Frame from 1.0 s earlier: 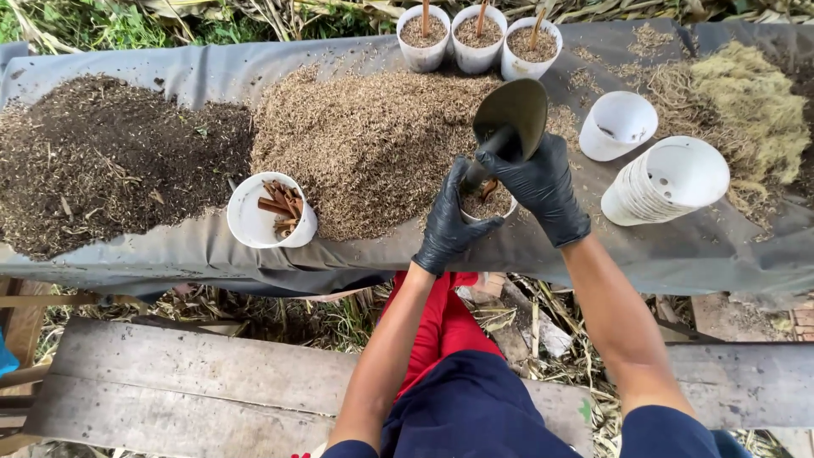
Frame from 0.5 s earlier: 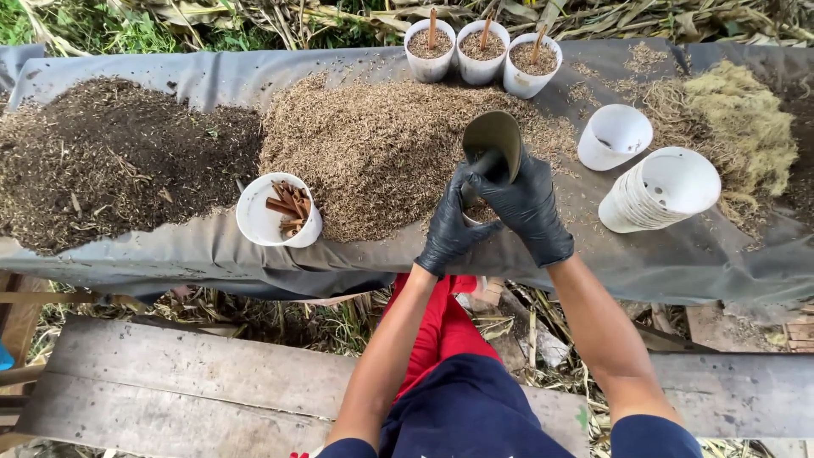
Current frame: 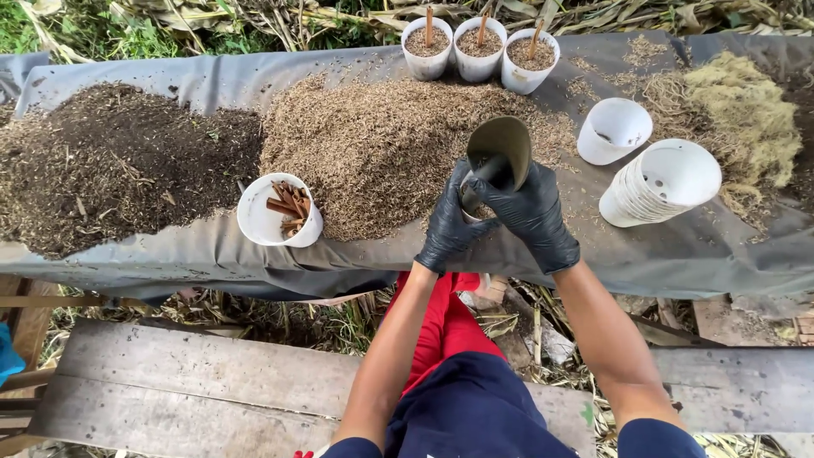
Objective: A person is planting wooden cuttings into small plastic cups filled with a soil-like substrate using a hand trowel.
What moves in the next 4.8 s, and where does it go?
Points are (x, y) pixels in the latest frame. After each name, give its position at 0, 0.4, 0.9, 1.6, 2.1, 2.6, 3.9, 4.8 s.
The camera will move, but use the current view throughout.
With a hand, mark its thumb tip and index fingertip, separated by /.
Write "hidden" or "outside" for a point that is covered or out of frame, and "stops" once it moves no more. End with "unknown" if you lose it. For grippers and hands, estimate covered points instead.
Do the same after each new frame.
dark green hand trowel: (493, 162) (495, 181) (512, 185) (505, 182) (501, 160) (496, 142) (494, 142) (493, 169)
right hand: (481, 181)/(497, 171) (480, 191)/(495, 180) (498, 194)/(513, 183) (474, 190)/(491, 177) (482, 176)/(497, 168) (482, 163)/(500, 152) (480, 163)/(493, 159) (475, 194)/(489, 182)

